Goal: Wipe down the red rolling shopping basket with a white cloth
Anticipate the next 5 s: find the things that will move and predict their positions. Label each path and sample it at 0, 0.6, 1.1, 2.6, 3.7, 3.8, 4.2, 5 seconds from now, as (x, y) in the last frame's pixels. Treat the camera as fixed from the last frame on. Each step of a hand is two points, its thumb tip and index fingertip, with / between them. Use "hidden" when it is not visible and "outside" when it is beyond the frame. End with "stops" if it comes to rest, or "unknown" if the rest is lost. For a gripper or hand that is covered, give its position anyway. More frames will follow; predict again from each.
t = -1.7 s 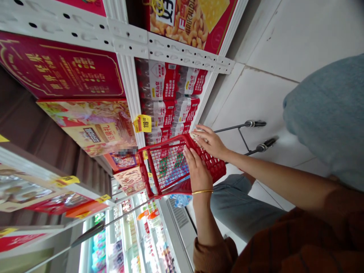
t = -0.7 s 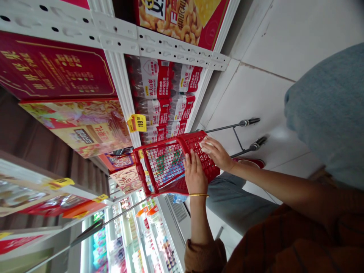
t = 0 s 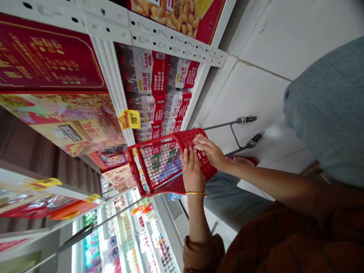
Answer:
red rolling shopping basket: (173, 161) (174, 160) (173, 161) (162, 181) (158, 184) (158, 183) (161, 181) (160, 188)
small white cloth: (197, 142) (201, 132) (206, 144) (202, 171) (190, 164) (190, 165) (195, 175) (180, 215)
left hand: (194, 164)/(197, 149) (196, 166)/(201, 152) (196, 165)/(201, 152) (199, 187)/(184, 171) (201, 187)/(189, 177) (200, 184)/(189, 177) (205, 192)/(194, 184) (204, 214)/(195, 204)
right hand: (202, 147)/(193, 140) (202, 135)/(197, 127) (210, 147)/(202, 138) (209, 174)/(198, 171) (192, 168)/(190, 167) (192, 169)/(191, 167) (199, 179)/(196, 177) (181, 218)/(177, 211)

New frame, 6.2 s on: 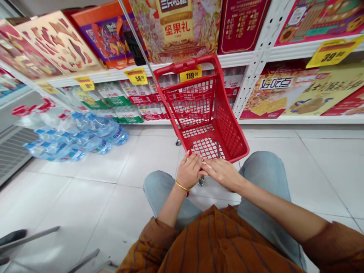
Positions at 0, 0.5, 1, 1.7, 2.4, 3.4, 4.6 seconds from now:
red rolling shopping basket: (202, 116) (200, 117) (201, 118) (199, 118) (199, 121) (198, 120) (191, 120)
small white cloth: (205, 165) (208, 164) (211, 163) (220, 161) (210, 164) (209, 162) (202, 162)
left hand: (208, 173)/(204, 156) (206, 170)/(205, 156) (214, 175)/(209, 159) (210, 176)/(209, 161) (205, 180)/(205, 164) (205, 179)/(205, 164) (209, 177)/(199, 159)
right hand: (207, 171)/(201, 165) (212, 170)/(210, 163) (213, 172)/(208, 162) (225, 167)/(215, 162) (213, 170)/(205, 164) (210, 171)/(204, 163) (207, 170)/(200, 162)

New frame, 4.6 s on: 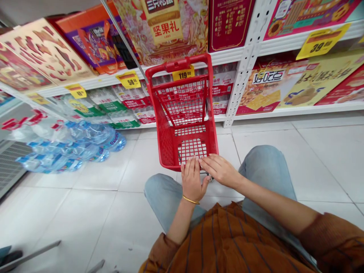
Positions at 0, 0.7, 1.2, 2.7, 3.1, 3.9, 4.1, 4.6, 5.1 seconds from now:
red rolling shopping basket: (187, 120) (184, 122) (185, 125) (194, 124) (194, 123) (197, 122) stops
small white cloth: (202, 162) (208, 159) hidden (199, 162) (193, 168) (201, 152) (199, 155) (193, 163) (193, 154)
left hand: (210, 176)/(198, 159) (204, 178)/(199, 163) (195, 185)/(192, 168) (191, 179)/(190, 168) (188, 175)/(189, 168) (186, 175)/(188, 170) (186, 175)/(188, 170) (185, 175)/(187, 169) (189, 173)/(186, 160)
right hand: (207, 169)/(199, 162) (215, 167)/(206, 166) (207, 175)/(199, 172) (204, 164)/(197, 163) (197, 173)/(188, 169) (205, 156)/(196, 155) (202, 160)/(194, 156) (197, 167)/(189, 166) (195, 160)/(188, 157)

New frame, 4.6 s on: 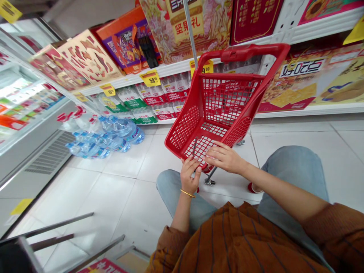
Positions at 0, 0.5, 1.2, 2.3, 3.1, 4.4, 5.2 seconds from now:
red rolling shopping basket: (214, 116) (215, 116) (214, 114) (212, 114) (217, 115) (227, 112) (235, 114)
small white cloth: (209, 157) (209, 149) (213, 145) (211, 146) (207, 147) (228, 129) (224, 145)
left hand: (200, 168)/(202, 163) (204, 166)/(202, 154) (208, 162)/(208, 151) (202, 162)/(205, 152) (200, 161)/(205, 151) (213, 164)/(226, 150) (220, 165)/(227, 144)
right hand: (212, 161)/(204, 160) (211, 155)/(204, 151) (216, 149)/(210, 146) (215, 148)/(208, 146) (209, 153)/(202, 150) (226, 135)/(221, 129) (221, 150)/(225, 139)

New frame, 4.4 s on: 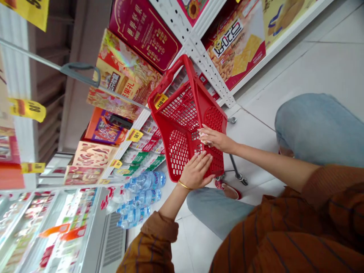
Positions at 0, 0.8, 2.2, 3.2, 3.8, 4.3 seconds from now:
red rolling shopping basket: (191, 127) (196, 126) (200, 122) (199, 120) stops
small white cloth: (203, 137) (213, 150) (215, 153) (218, 148) (219, 164) (221, 148)
left hand: (214, 176)/(213, 157) (218, 173)/(209, 152) (216, 171)/(217, 157) (218, 164)/(217, 153) stops
right hand: (206, 143)/(199, 141) (214, 156)/(209, 145) (217, 161)/(213, 149) (217, 153)/(215, 142) (222, 173)/(214, 162) (220, 150)/(218, 141)

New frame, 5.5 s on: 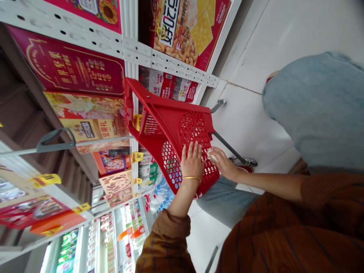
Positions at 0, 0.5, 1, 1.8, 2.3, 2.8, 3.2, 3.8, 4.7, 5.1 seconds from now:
small white cloth: (210, 154) (202, 138) (204, 149) (196, 138) (197, 148) (201, 159) (190, 137) (192, 151) (183, 139) (184, 148)
left hand: (204, 159)/(201, 145) (204, 158)/(201, 144) (203, 159)/(199, 146) (200, 160)/(194, 147) (197, 159)/(191, 146) (195, 162)/(190, 148) (189, 161)/(188, 147) (188, 161)/(185, 147) (184, 162)/(179, 148) (183, 162)/(179, 148)
right hand: (213, 160)/(208, 153) (202, 141)/(198, 133) (207, 155)/(200, 147) (195, 143)/(191, 133) (200, 154)/(194, 147) (204, 168)/(197, 162) (189, 142)/(186, 131) (196, 157)/(188, 149) (186, 144)/(178, 136) (190, 155)/(181, 148)

